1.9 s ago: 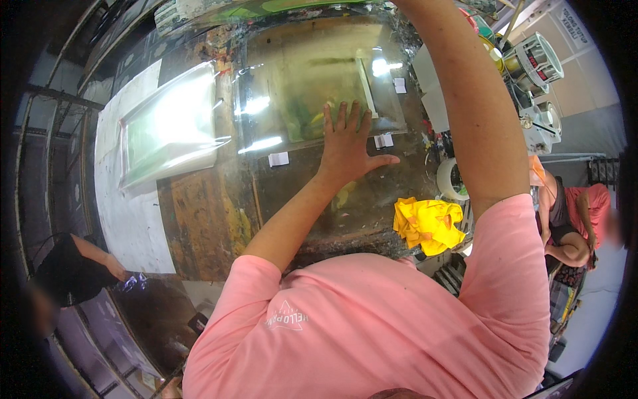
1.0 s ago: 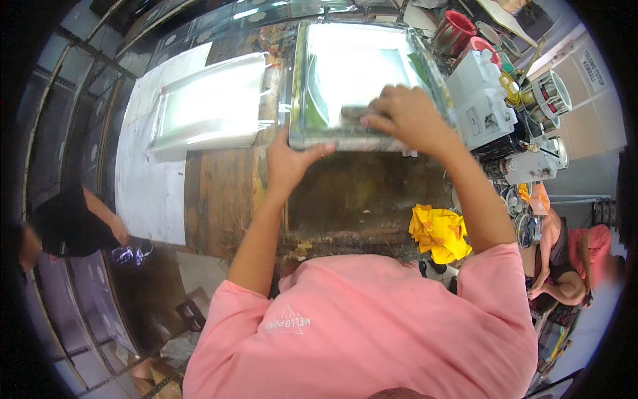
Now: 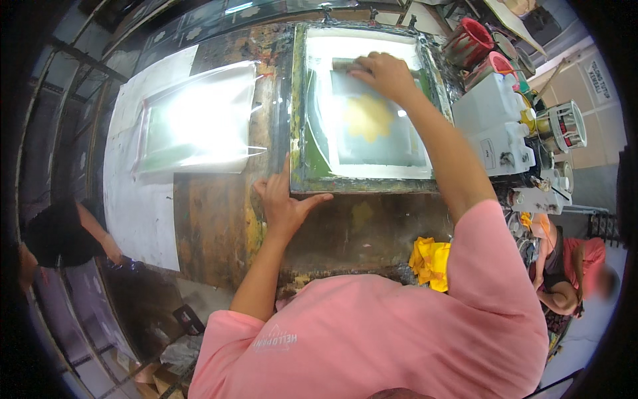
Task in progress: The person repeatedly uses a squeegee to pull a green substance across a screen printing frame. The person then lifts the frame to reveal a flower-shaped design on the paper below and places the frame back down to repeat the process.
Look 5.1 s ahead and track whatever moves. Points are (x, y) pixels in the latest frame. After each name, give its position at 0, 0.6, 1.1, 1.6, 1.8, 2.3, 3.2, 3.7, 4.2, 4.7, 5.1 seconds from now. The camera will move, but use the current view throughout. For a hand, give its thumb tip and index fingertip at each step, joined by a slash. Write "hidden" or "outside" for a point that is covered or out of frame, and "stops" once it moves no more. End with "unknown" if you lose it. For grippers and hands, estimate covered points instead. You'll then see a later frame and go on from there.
screen printing frame: (367, 106) (385, 98) (399, 26) (390, 21) (382, 17) (366, 14) (375, 31) (361, 37) (373, 49) (373, 112) (367, 110)
wooden squeegee: (369, 68) (412, 126) hidden hidden hidden hidden hidden hidden hidden (386, 160) (380, 139)
clear plastic sheet: (358, 137) (358, 137) (365, 123) (282, 111) (182, 139) (135, 168) (135, 168) (135, 168) hidden hidden hidden
clear plastic sheet: hidden hidden hidden hidden hidden hidden (347, 122) (358, 130) (360, 132) hidden hidden
left hand: (331, 199)/(288, 154) (320, 156)/(273, 118) (341, 187)/(301, 148) (210, 148)/(192, 136) (145, 177)/(131, 169) (253, 157)/(244, 132) (388, 193)/(363, 135) (418, 204)/(398, 146) (397, 168)/(366, 123) (333, 191)/(290, 153) (331, 200)/(292, 159)
right hand: (351, 75)/(359, 64) (375, 128)/(395, 110) outside outside outside/(421, 4) outside/(427, 4) outside outside outside (366, 169)/(374, 156) (360, 149)/(364, 131)

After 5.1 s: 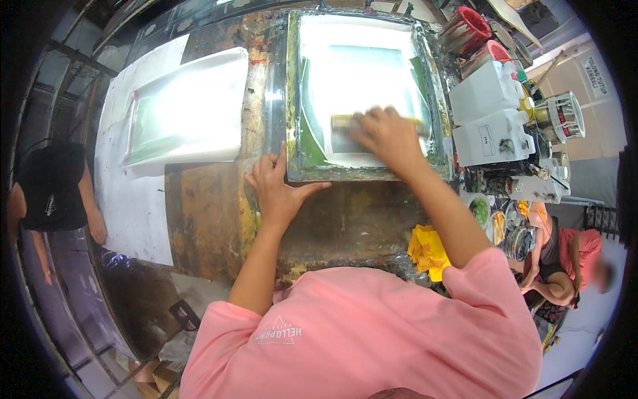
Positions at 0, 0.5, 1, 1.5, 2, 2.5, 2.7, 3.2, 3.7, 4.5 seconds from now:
screen printing frame: (363, 96) (365, 92) (370, 98) (389, 27) (383, 0) (371, 1) (367, 4) outside outside (374, 12)
wooden squeegee: (377, 125) (364, 47) (383, 148) (427, 3) outside outside outside outside outside hidden
clear plastic sheet: hidden hidden hidden (378, 117) (387, 101) (146, 163) (108, 200) stops
clear plastic sheet: hidden hidden hidden hidden hidden hidden hidden hidden (183, 116) (351, 113)
left hand: (326, 188)/(286, 146) (329, 187)/(282, 142) (327, 173)/(280, 134) (327, 160)/(278, 121) (300, 107)/(272, 82) (126, 175)/(110, 168) (135, 166)/(113, 163) (232, 134)/(216, 113) (217, 113)/(217, 107) (399, 196)/(381, 139)
right hand: (356, 135)/(360, 117) (346, 54)/(353, 43) (362, 152)/(377, 134) outside/(415, 2) outside outside outside outside outside outside

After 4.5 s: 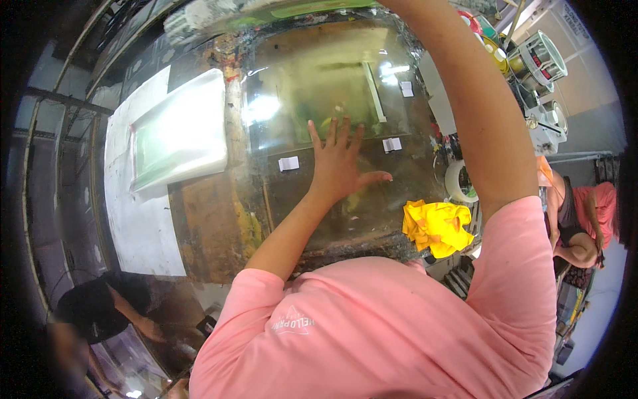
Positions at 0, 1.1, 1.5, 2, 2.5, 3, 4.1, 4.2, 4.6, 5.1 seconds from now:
screen printing frame: (294, 10) (330, 85) (332, 86) (332, 81) (327, 82) (301, 17) outside outside outside outside
wooden squeegee: hidden (353, 116) (354, 132) (327, 33) (354, 132) outside outside outside outside hidden
clear plastic sheet: (324, 106) hidden hidden hidden hidden (323, 102) (106, 225) (147, 348) stops
left hand: (386, 176)/(359, 124) (303, 159)/(262, 130) (313, 180)/(271, 148) (312, 181)/(266, 144) (310, 169)/(262, 140) (304, 151)/(250, 124) (132, 206)/(119, 206) (133, 204)/(118, 209) (219, 144)/(205, 131) (247, 120)/(243, 118)
right hand: outside (328, 122)/(343, 103) (337, 145)/(341, 128) (309, 41)/(317, 33) (338, 140)/(348, 123) outside outside outside outside outside

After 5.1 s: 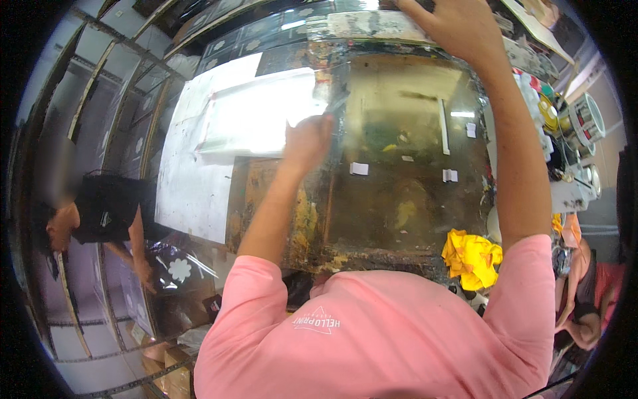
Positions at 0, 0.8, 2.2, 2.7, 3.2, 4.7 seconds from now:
screen printing frame: (404, 25) (397, 38) (409, 113) (406, 108) (410, 110) (402, 38)
wooden squeegee: hidden hidden (419, 163) (407, 61) (422, 160) (431, 12)
clear plastic sheet: (284, 112) (403, 129) hidden hidden hidden (260, 123)
left hand: (332, 120)/(326, 118) (458, 199)/(440, 146) (375, 191)/(344, 151) (377, 191)/(341, 145) (375, 184)/(340, 143) (220, 153)/(208, 143)
right hand: outside/(428, 6) outside (401, 173)/(409, 161) (392, 67)/(398, 61) (402, 161)/(415, 149) (399, 7)/(432, 18)

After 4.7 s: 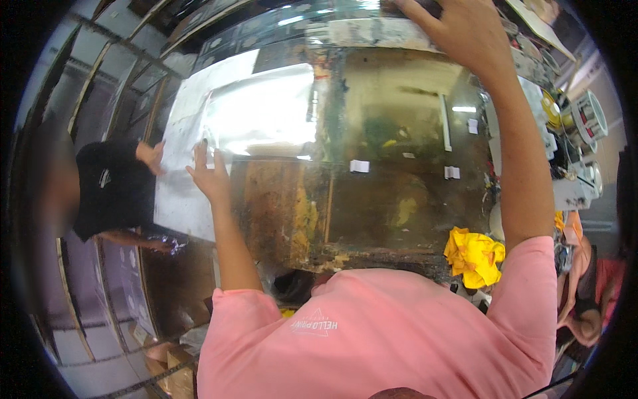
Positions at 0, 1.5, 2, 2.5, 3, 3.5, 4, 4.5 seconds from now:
screen printing frame: (404, 32) (408, 39) (412, 29) (395, 32) (400, 35) (411, 37) (410, 106) (409, 108)
wooden squeegee: (434, 6) (427, 14) hidden hidden hidden hidden (426, 147) (415, 98)
clear plastic sheet: (257, 122) (179, 297) (179, 297) (179, 297) hidden hidden hidden hidden
clear plastic sheet: hidden (256, 110) (397, 117) (400, 126) (403, 124) (399, 125) hidden hidden
left hand: (218, 153)/(206, 142) (271, 117)/(269, 117) (428, 184)/(414, 132) (445, 202)/(440, 148) (447, 200)/(443, 146) (442, 174)/(428, 123) (377, 177)/(344, 142) (373, 189)/(344, 147)
right hand: (400, 1)/(435, 12) (401, 8)/(432, 14) outside/(429, 0) outside outside outside/(430, 2) (411, 154)/(419, 147) (397, 106)/(403, 94)

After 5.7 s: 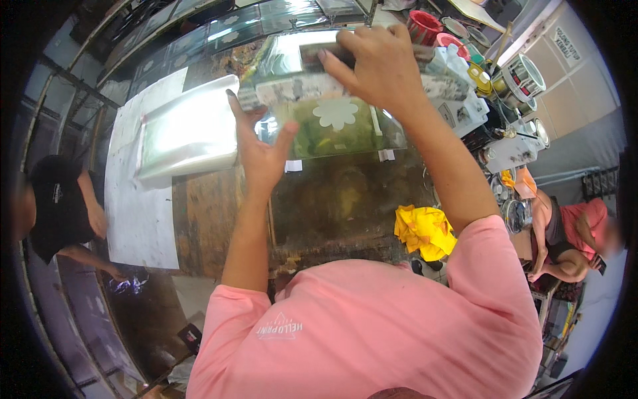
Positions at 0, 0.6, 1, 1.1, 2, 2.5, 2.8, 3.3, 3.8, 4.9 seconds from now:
screen printing frame: (344, 66) (330, 21) (327, 22) (330, 20) (310, 23) (319, 30) (329, 28) (321, 31) (319, 35) (338, 102)
wooden squeegee: (361, 56) hidden hidden hidden outside (344, 3) hidden hidden hidden (347, 108)
clear plastic sheet: (335, 116) (337, 105) (334, 102) (329, 95) (115, 261) (115, 261) (115, 261) (115, 261) hidden hidden
clear plastic sheet: hidden hidden hidden hidden hidden (187, 130) (266, 113) (332, 120) (332, 119) hidden
left hand: (296, 126)/(245, 100) (316, 160)/(275, 132) (319, 129)/(282, 107) (297, 116)/(269, 100) (219, 153)/(204, 137) (210, 133)/(207, 128) (320, 146)/(297, 123) (395, 178)/(372, 132) (394, 178)/(373, 135) (314, 188)/(275, 151)
right hand: (324, 60)/(342, 39) outside outside outside outside (318, 3)/(357, 9) (315, 0)/(350, 5) outside outside (328, 118)/(333, 106)

